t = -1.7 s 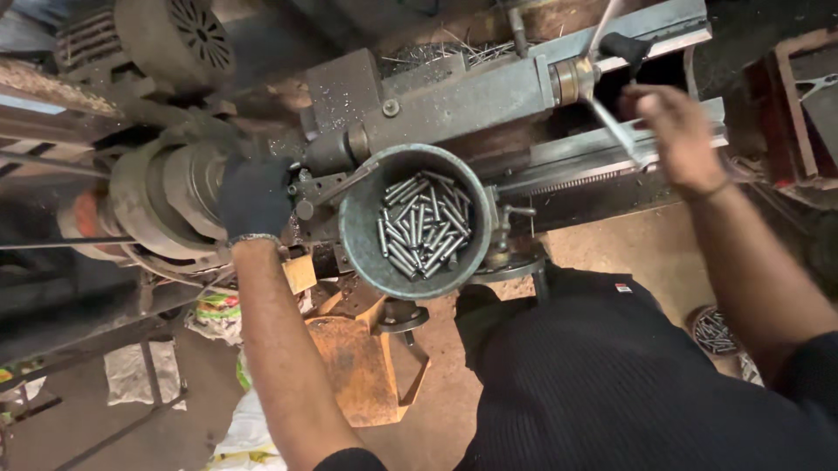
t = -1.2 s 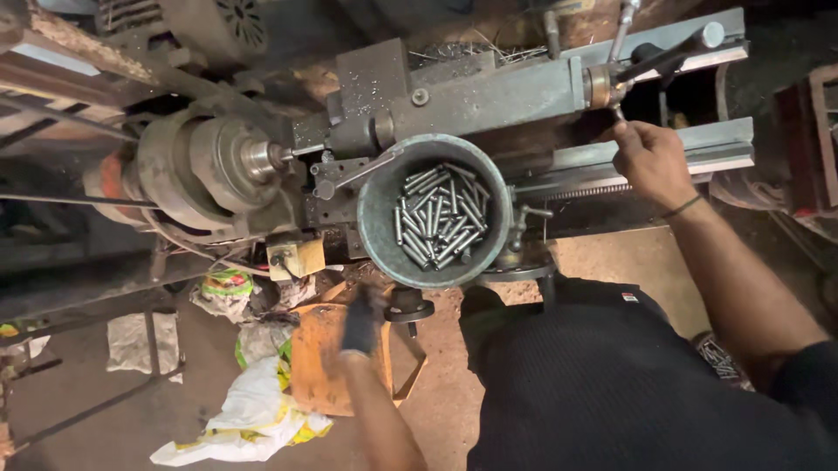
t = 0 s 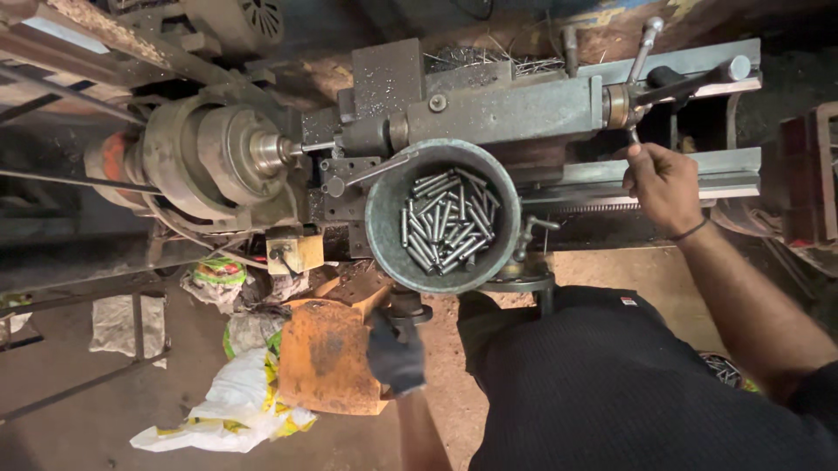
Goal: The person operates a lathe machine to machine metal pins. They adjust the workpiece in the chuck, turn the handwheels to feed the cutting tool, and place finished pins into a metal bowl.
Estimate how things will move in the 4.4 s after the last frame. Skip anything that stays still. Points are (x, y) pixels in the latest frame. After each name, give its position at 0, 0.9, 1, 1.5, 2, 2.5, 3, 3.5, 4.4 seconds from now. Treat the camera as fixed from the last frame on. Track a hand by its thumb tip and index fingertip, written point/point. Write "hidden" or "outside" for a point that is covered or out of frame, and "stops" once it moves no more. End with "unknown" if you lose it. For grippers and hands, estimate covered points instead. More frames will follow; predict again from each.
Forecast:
steel pin: hidden hidden hidden hidden (299, 136) (306, 141) (312, 145) stops
left hand: (408, 309)/(381, 302) (369, 289)/(354, 273) (417, 245)/(407, 215) (436, 195)/(434, 193) (312, 140)/(309, 122) (315, 149)/(327, 139) (319, 156)/(328, 141) (323, 276)/(332, 271) (360, 328)/(372, 329)
right hand: (629, 150)/(622, 166) (695, 31)/outside (659, 76)/(679, 30) (637, 111)/(649, 55) (624, 126)/(633, 98) (619, 135)/(627, 114) (806, 143)/(730, 192) (618, 131)/(615, 149) (609, 121)/(604, 123)

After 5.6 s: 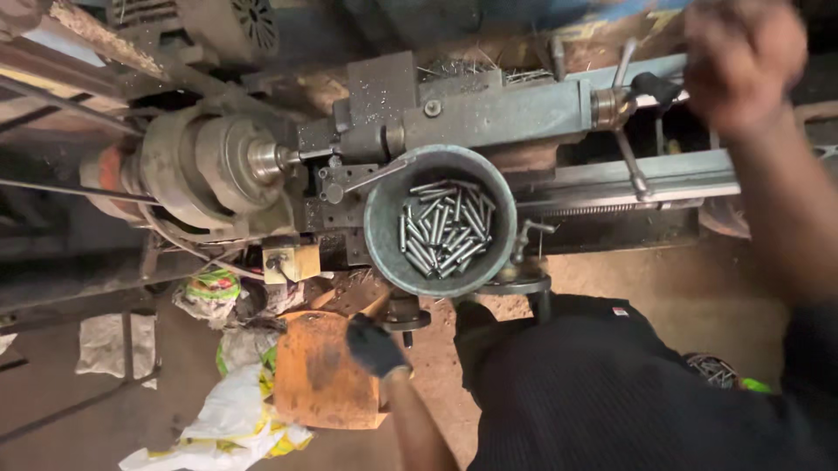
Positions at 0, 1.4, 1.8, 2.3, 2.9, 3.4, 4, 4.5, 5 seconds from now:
left hand: (356, 309)/(361, 307) (313, 161)/(324, 151) (321, 160)/(326, 148) (335, 283)/(324, 275) (426, 328)/(430, 325) (401, 321)/(391, 302) (379, 322)/(396, 312) (397, 325)/(407, 313) (452, 253)/(431, 236)
right hand: (709, 73)/(706, 59) outside/(761, 132) (751, 137)/(693, 147) (706, 30)/(693, 41) (708, 13)/(690, 37) outside/(691, 28) (699, 20)/(702, 34) (611, 139)/(619, 134) (687, 59)/(703, 16)

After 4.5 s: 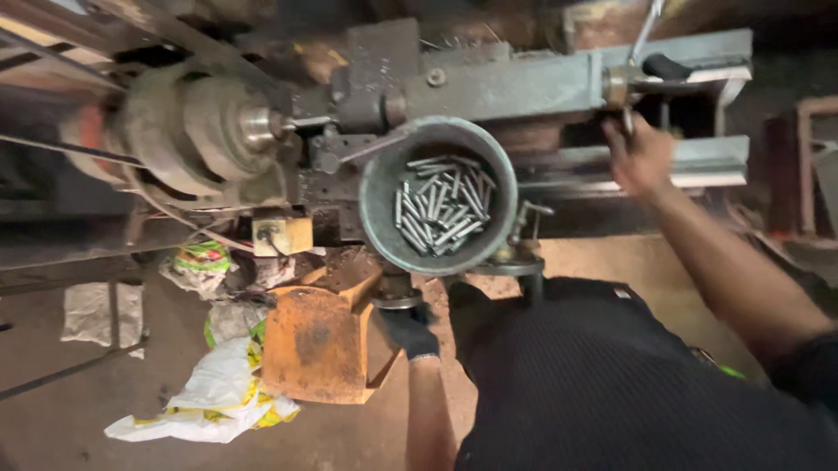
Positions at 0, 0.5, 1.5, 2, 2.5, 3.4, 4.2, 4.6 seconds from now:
steel pin: hidden hidden (287, 147) hidden hidden (308, 125) stops
left hand: (382, 299)/(392, 288) (439, 225)/(418, 207) (302, 136)/(284, 105) (302, 113)/(313, 98) (304, 123)/(318, 110) (396, 313)/(396, 298) (391, 294)/(380, 287) (384, 301)/(371, 291)
right hand: (605, 119)/(613, 116) (686, 39)/outside (610, 104)/(619, 67) (597, 105)/(604, 77) (691, 146)/(662, 144) (625, 141)/(614, 169) (624, 145)/(615, 169) (617, 154)/(615, 171)

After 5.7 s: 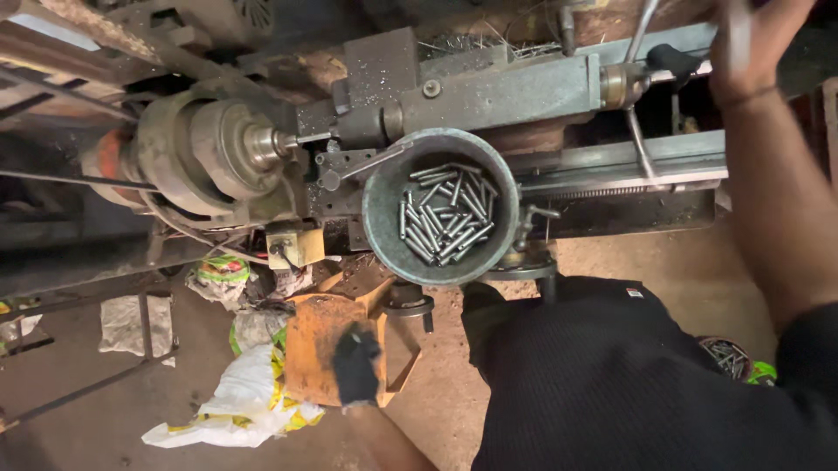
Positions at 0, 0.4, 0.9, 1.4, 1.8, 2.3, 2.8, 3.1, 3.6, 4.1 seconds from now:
left hand: (363, 336)/(360, 323) (287, 170)/(282, 148) (312, 139)/(324, 126) (309, 142)/(319, 122) (369, 287)/(375, 278) (426, 310)/(428, 307) (393, 304)/(394, 287) (430, 303)/(389, 299) (412, 301)/(399, 304) (345, 309)/(337, 301)

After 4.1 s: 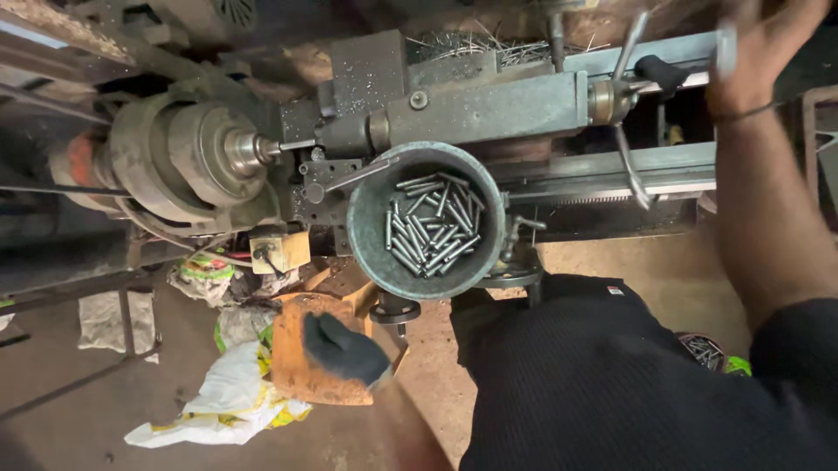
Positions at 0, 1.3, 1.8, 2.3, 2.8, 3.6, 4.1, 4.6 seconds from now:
three-spoke tailstock handwheel: (622, 99) (614, 103) (608, 106) (609, 106) (607, 108) (610, 109) stops
steel pin: hidden hidden hidden (236, 142) hidden hidden (291, 148) (291, 148)
left hand: (328, 319)/(320, 311) (432, 197)/(417, 196) (420, 200)/(418, 183) (263, 147)/(247, 124) (285, 150)/(300, 132) (285, 157)/(302, 142) (256, 214)/(249, 201) (379, 304)/(391, 301)
right hand: (723, 12)/outside (600, 133)/(602, 121) (597, 141)/(602, 126) (597, 148)/(604, 132) (593, 150)/(601, 131) (835, 197)/(804, 224) (664, 176)/(669, 146) unknown

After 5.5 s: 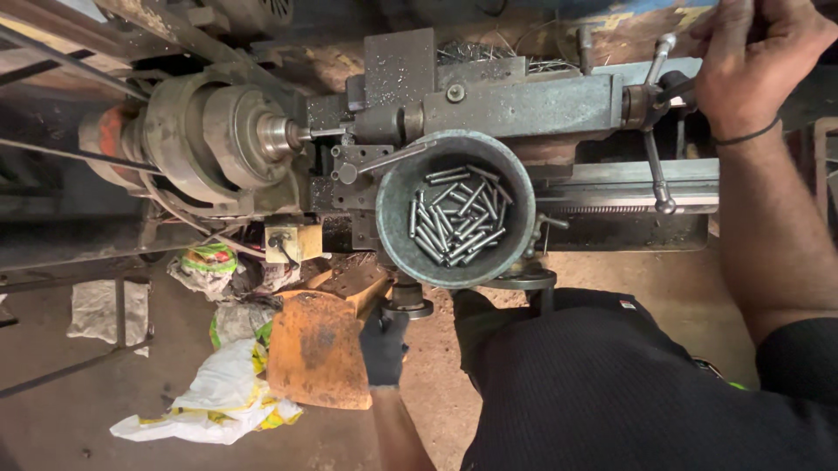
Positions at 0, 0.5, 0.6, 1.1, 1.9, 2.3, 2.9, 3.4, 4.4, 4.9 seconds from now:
left hand: (406, 312)/(393, 299) (407, 310)/(410, 308) (421, 313)/(420, 307) (396, 312)/(401, 304) (322, 134)/(337, 116) (325, 142)/(341, 123) (316, 211)/(308, 202) (388, 305)/(406, 310) (405, 307)/(372, 300) (386, 312)/(385, 316)
right hand: (742, 3)/(714, 31) (734, 13)/(717, 29) (729, 20)/(728, 19) (627, 149)/(641, 165) (673, 96)/(711, 37) (670, 164)/(652, 152) (646, 154)/(634, 183) (655, 157)/(651, 191) (644, 165)/(640, 192) (630, 158)/(649, 180)

